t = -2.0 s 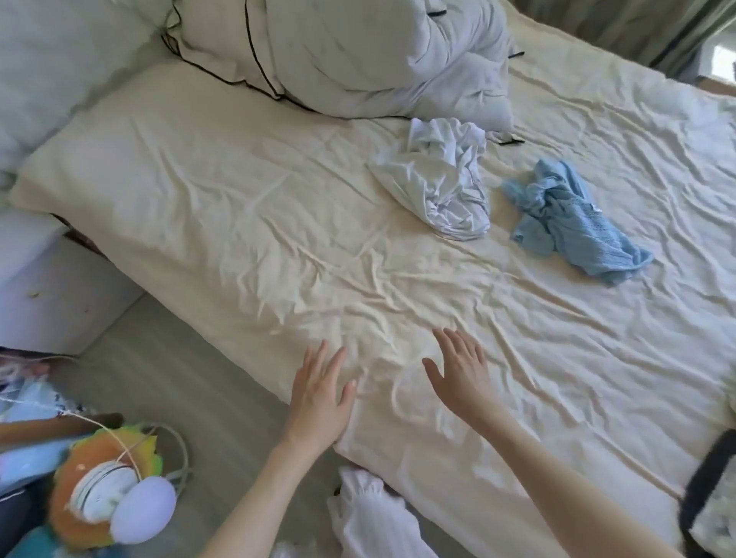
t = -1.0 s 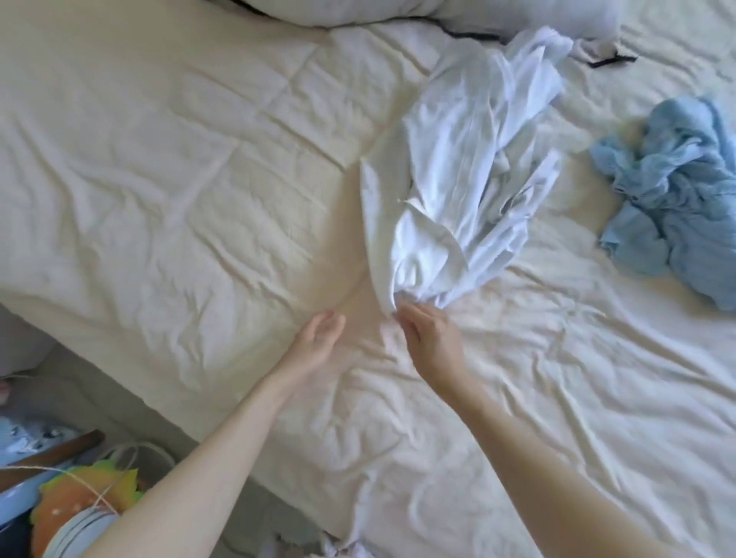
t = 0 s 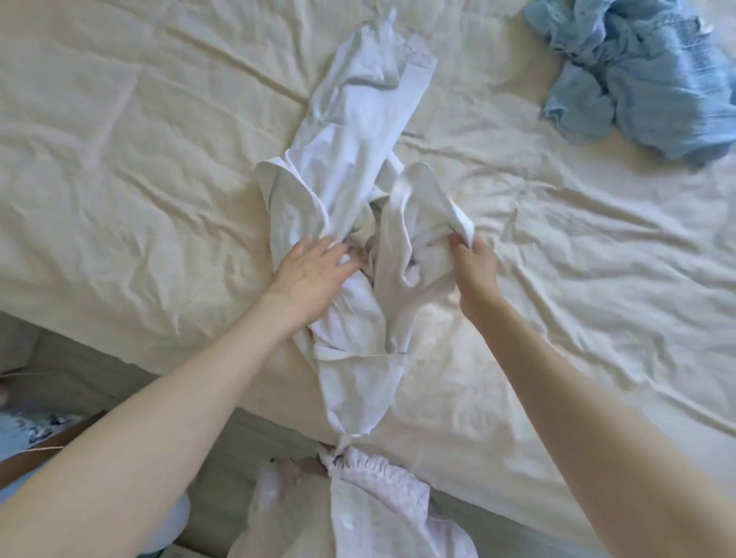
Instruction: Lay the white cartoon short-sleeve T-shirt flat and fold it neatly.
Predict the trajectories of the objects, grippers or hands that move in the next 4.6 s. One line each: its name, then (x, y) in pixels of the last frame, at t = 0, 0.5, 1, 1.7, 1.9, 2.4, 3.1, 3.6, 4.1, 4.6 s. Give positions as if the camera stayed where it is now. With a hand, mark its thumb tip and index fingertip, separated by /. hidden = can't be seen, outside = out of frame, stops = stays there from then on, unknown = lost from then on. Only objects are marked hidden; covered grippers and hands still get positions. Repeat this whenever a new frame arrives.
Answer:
white cartoon bear T-shirt: (357, 236) (377, 260) (378, 282) (190, 73) hidden hidden hidden hidden outside outside
left hand: (330, 272)/(363, 246) (367, 263)/(378, 230) (343, 208)/(344, 203) unknown
right hand: (453, 242)/(442, 239) (491, 269)/(497, 247) (486, 231)/(475, 227) unknown

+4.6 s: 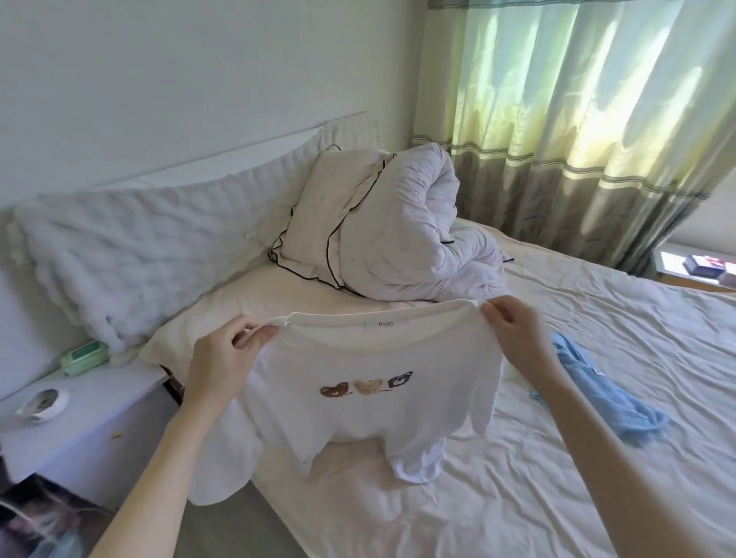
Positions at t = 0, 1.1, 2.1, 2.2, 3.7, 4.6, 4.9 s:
white cartoon bear T-shirt: (368, 408) (372, 466) (377, 434) (377, 437) (364, 424) (363, 425) (375, 441)
left hand: (278, 325)/(267, 339) (297, 328)/(277, 332) (348, 341)/(335, 342) (343, 340)/(334, 341) (252, 367)/(254, 367) (253, 373)/(256, 362) (291, 451)/(292, 453)
right hand: (483, 307)/(479, 317) (463, 312)/(462, 315) (420, 347)/(422, 349) (419, 346)/(421, 344) (274, 400)/(270, 405) (280, 419)/(276, 410) (347, 458)/(351, 437)

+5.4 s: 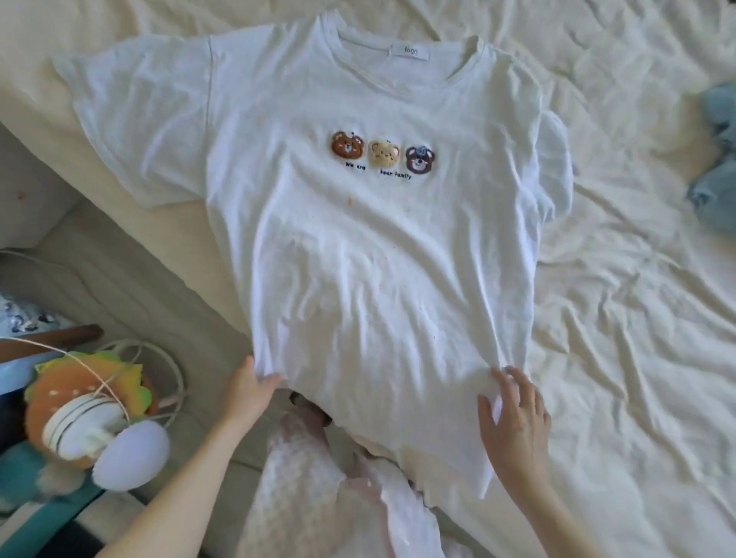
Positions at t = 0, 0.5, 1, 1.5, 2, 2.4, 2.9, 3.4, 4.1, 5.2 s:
white cartoon bear T-shirt: (377, 242) (370, 261) (373, 303) (379, 322) (379, 328) (385, 318) (397, 283) (395, 254) (423, 240) (449, 238)
left hand: (280, 372)/(263, 370) (226, 434)/(227, 434) (246, 502)/(223, 439) (134, 548)/(160, 491) (131, 543)/(176, 486) (218, 508)/(251, 463) (425, 329)/(438, 292) (436, 295)/(447, 255) (516, 194)/(530, 165) (597, 150)/(609, 136)
right hand: (483, 406)/(494, 379) (481, 490)/(490, 442) (608, 507)/(589, 488) (659, 550)/(636, 501) (629, 541)/(609, 501) (580, 512)/(560, 485) (589, 292)/(571, 301) (581, 174)/(577, 168) (598, 168)/(600, 158) (621, 245)/(618, 236)

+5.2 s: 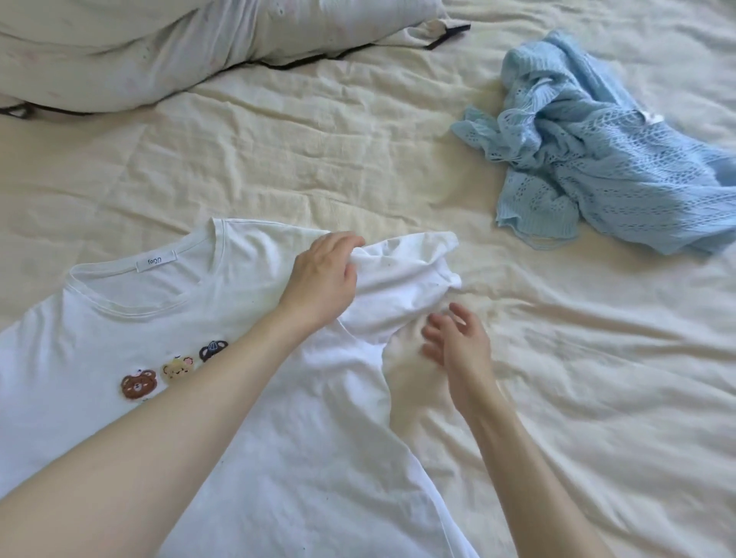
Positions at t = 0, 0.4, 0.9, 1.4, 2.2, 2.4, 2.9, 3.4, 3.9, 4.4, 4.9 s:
white cartoon bear T-shirt: (230, 426) (236, 420) (228, 421) (235, 412) (253, 388) (270, 392) (232, 444) (218, 441) (224, 435) (225, 452) (225, 452)
left hand: (345, 256)/(358, 232) (371, 254)/(372, 252) (373, 218)/(368, 220) (407, 216)/(392, 210) (426, 206)/(424, 210) (445, 210)/(443, 216) (290, 188)/(305, 161) (277, 262)/(267, 258) (312, 226)/(306, 221) (250, 320)/(247, 286) (75, 494)/(87, 458)
right hand: (444, 319)/(448, 304) (416, 296)/(419, 289) (454, 281)/(447, 280) (468, 321)/(463, 327) (466, 342)/(462, 337) (466, 338)/(463, 337) (392, 305)/(371, 288) (364, 351)/(371, 387) (382, 351)/(371, 349) (334, 411)/(345, 368) (141, 480)/(153, 422)

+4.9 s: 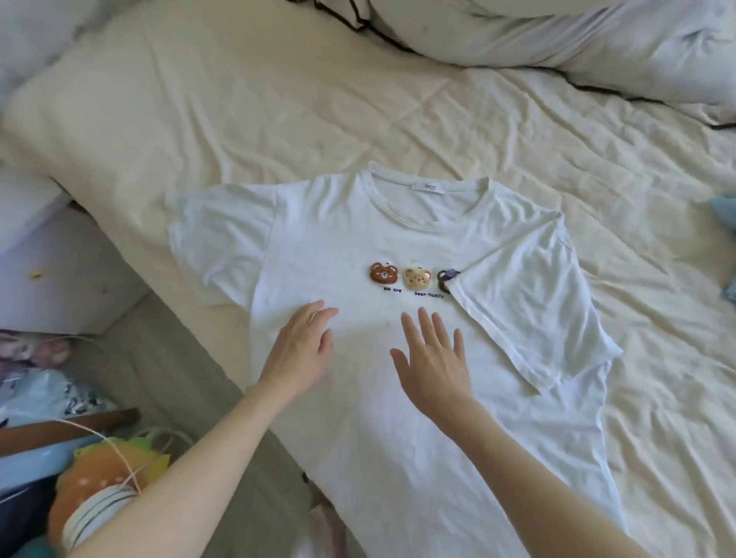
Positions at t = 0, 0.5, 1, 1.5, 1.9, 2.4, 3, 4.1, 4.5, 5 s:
white cartoon bear T-shirt: (420, 362) (380, 331) (374, 325) (411, 336) (407, 340) (397, 335) (425, 358) (411, 381) (414, 382) (416, 408)
left hand: (325, 329)/(332, 307) (206, 285)/(216, 298) (201, 277)/(193, 282) (311, 312)/(329, 300) (263, 290)/(262, 283) (261, 295)/(263, 302) (271, 379)/(269, 375) outside outside outside
right hand: (394, 344)/(406, 307) (244, 299)/(247, 265) (248, 298)/(252, 266) (393, 215)/(381, 231) (327, 197)/(348, 205) (305, 183)/(311, 185) (321, 383)/(325, 345) outside outside outside

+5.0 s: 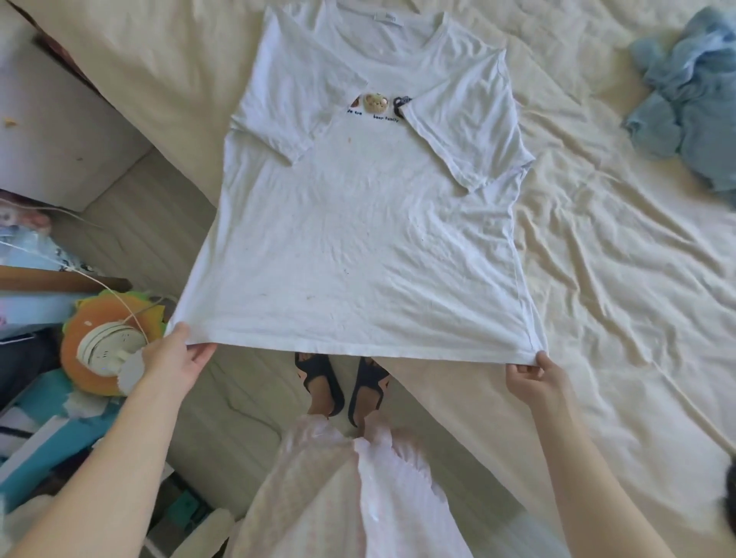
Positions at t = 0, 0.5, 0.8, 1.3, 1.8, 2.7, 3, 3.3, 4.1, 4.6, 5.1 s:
white cartoon bear T-shirt: (370, 196) (381, 122) (385, 81) (388, 75) (382, 100) (366, 107) (369, 110) (376, 118) (379, 116) (386, 95) (387, 94)
left hand: (189, 323)/(186, 321) (132, 144)/(125, 144) (153, 7)/outside outside (348, 45)/(355, 23) (325, 145)/(323, 122) (326, 145)/(325, 124) (321, 142)/(323, 118) (301, 147)/(302, 127) (265, 9)/(265, 10) outside
right hand: (531, 349)/(524, 339) (611, 217)/(615, 216) (620, 74)/(621, 69) outside (413, 50)/(416, 27) (526, 174)/(522, 176) (536, 192)/(534, 182) (536, 193)/(530, 187) (551, 177)/(543, 176) (528, 85)/(533, 91) (544, 61)/(541, 72)

